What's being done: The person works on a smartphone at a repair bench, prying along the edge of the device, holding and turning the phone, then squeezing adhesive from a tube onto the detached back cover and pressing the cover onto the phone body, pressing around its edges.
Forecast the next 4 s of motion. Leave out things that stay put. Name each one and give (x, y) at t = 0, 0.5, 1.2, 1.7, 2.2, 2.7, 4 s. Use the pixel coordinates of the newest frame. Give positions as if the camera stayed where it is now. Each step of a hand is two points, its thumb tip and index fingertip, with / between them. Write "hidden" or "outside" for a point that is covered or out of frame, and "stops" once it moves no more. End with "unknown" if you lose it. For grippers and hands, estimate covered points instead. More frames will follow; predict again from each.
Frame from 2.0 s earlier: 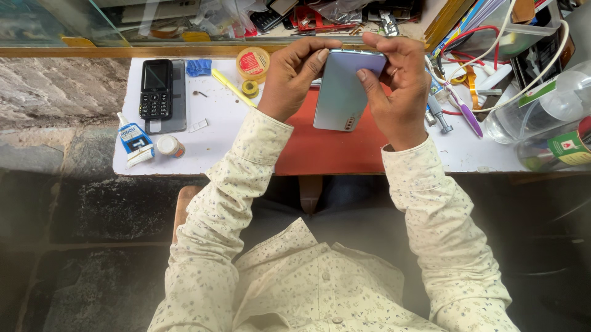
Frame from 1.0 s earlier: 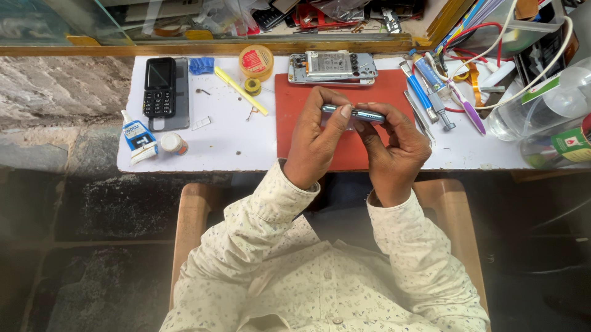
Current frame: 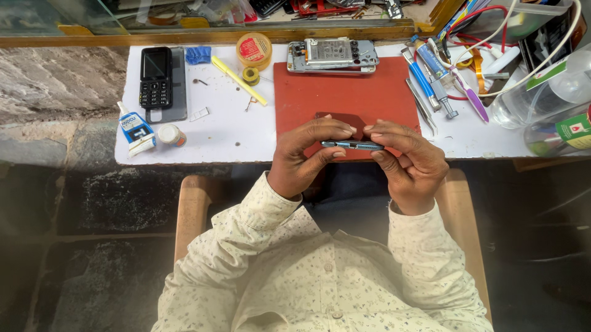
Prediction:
smartphone with blue gradient back cover: (353, 146) (333, 144) (345, 119) (346, 121) (345, 120) (344, 113) (326, 69)
left hand: (344, 154)/(345, 134) (325, 149)/(324, 135) (325, 130)/(323, 112) (325, 133)/(322, 120) (324, 132)/(321, 117) (328, 120)/(323, 89) (347, 76)/(304, 42)
right hand: (370, 153)/(376, 136) (350, 149)/(365, 112) (372, 118)/(374, 105) (371, 120)/(373, 107) (368, 119)/(372, 106) (379, 112)/(371, 102) (358, 118)/(350, 97)

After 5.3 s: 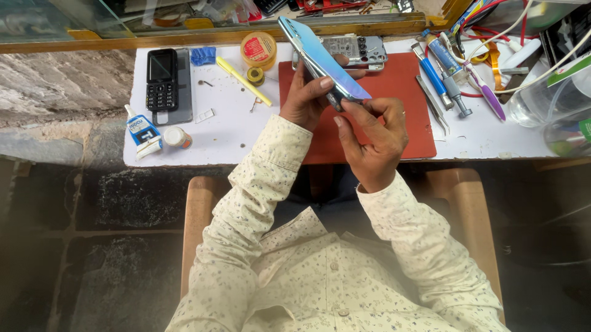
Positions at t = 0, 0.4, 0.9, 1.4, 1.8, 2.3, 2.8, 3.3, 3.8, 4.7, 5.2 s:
smartphone with blue gradient back cover: (323, 63) (325, 62) (330, 69) (334, 71) (333, 69) (325, 63) (326, 61) (327, 61) (329, 62) stops
left hand: (328, 82)/(332, 50) (323, 86)/(340, 52) (301, 79)/(344, 62) (302, 87)/(341, 71) (329, 97)/(337, 61) (339, 94)/(323, 52) (328, 78)/(326, 54) (328, 79)/(329, 57) (317, 69)/(338, 63) (343, 99)/(332, 53) (308, 89)/(341, 53)
right hand: (338, 117)/(347, 102) (332, 118)/(342, 112) (348, 106)/(357, 93) (354, 109)/(363, 100) (380, 105)/(385, 91) (356, 124)/(368, 117) (356, 112)/(359, 103) (355, 109)/(358, 101) (372, 91)/(383, 83) (380, 110)/(389, 106) (396, 108)/(412, 103)

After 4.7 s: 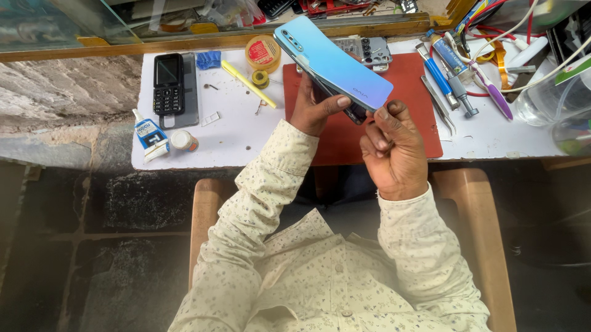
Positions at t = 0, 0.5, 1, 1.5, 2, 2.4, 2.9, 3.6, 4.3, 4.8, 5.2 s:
smartphone with blue gradient back cover: (333, 66) (334, 69) (337, 71) (339, 72) (338, 71) (333, 70) (327, 69) (351, 102) (370, 99) stops
left hand: (347, 102)/(336, 56) (312, 92)/(345, 56) (307, 87)/(348, 64) (307, 84)/(345, 68) (315, 88)/(353, 65) (342, 105)/(342, 50) (344, 101)/(338, 59) (381, 112)/(386, 81) (380, 110)/(379, 84) (367, 107)/(361, 93) (370, 107)/(368, 95)
right hand: (384, 112)/(393, 108) (400, 110)/(416, 105) (374, 109)/(382, 97) (374, 106)/(381, 99) (378, 108)/(380, 102) (367, 123)/(376, 97) (357, 111)/(365, 90) (386, 108)/(390, 89) (400, 101)/(410, 91) (404, 110)/(414, 101) (388, 108)/(398, 99)

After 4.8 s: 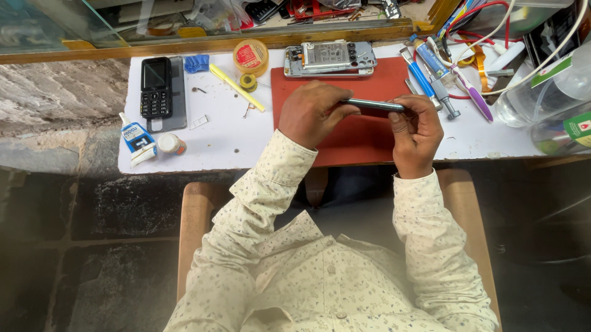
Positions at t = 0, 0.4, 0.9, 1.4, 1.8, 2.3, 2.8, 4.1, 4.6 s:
smartphone with blue gradient back cover: (356, 103) (356, 104) (352, 100) (353, 98) (355, 98) (347, 104) (363, 114) (344, 118) (343, 100)
left hand: (354, 110)/(348, 96) (357, 109)/(355, 97) (351, 106)/(350, 88) (352, 104)/(350, 91) (355, 105)/(355, 91) (366, 116)/(373, 94) (361, 126)/(370, 106) (350, 140)/(360, 123) (343, 114)/(348, 97)
right hand: (391, 112)/(400, 103) (375, 110)/(384, 102) (374, 107)/(380, 99) (375, 108)/(384, 95) (377, 108)/(387, 95) (383, 117)/(391, 102) (380, 128)/(394, 111) (390, 125)/(381, 112) (362, 104)/(354, 89)

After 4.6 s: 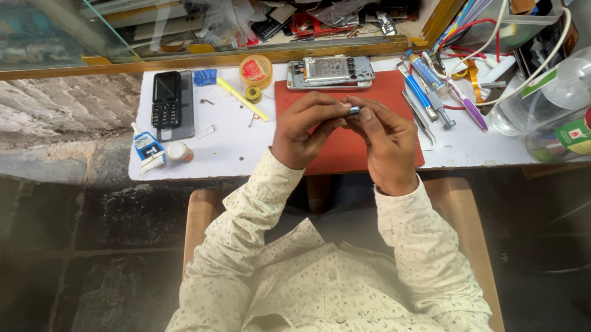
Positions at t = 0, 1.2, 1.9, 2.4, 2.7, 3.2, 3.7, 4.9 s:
smartphone with blue gradient back cover: (342, 111) (342, 106) (345, 104) (345, 107) (345, 105) (342, 98) (317, 99) (330, 123)
left hand: (342, 123)/(346, 107) (337, 112)/(340, 99) (342, 111)/(349, 94) (341, 110)/(345, 96) (341, 109)/(347, 97) (337, 104)/(347, 81) (297, 97)/(296, 84) (330, 158)/(337, 147)
right hand: (360, 114)/(352, 100) (353, 110)/(352, 98) (361, 103)/(360, 93) (349, 113)/(356, 98) (352, 105)/(357, 94) (343, 103)/(351, 92) (324, 115)/(331, 101) outside/(587, 331)

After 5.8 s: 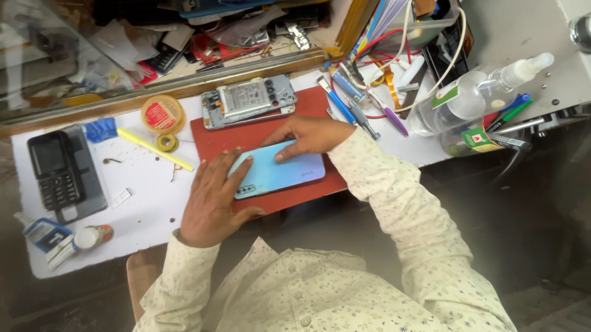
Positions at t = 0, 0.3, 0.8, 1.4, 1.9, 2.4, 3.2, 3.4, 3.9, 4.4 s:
blue and white adhesive tube: (48, 238) (48, 238) (48, 238) (60, 209) (278, 212) (339, 217) (337, 218) (348, 204) (363, 194) (364, 195)
small white tube cap: (21, 218) (21, 218) (21, 218) hidden hidden (291, 250) (310, 234) (273, 221) (180, 189) (173, 195)
left hand: (264, 211)/(252, 156) (256, 205)/(245, 168) (221, 192)/(187, 166) (47, 188)/(31, 201) (223, 249)/(230, 238) (309, 246)/(302, 236) (320, 228)/(303, 231) (252, 209)/(250, 209) (193, 184)/(171, 175) (319, 187)/(307, 151)
right hand: (280, 164)/(263, 151) (279, 162)/(275, 148) (301, 166)/(300, 151) (316, 229)/(315, 224) (290, 204)/(284, 195) (342, 225)/(338, 202) (341, 226)/(336, 211) (351, 218)/(347, 203) (364, 204)/(364, 189) (367, 205)/(367, 189)

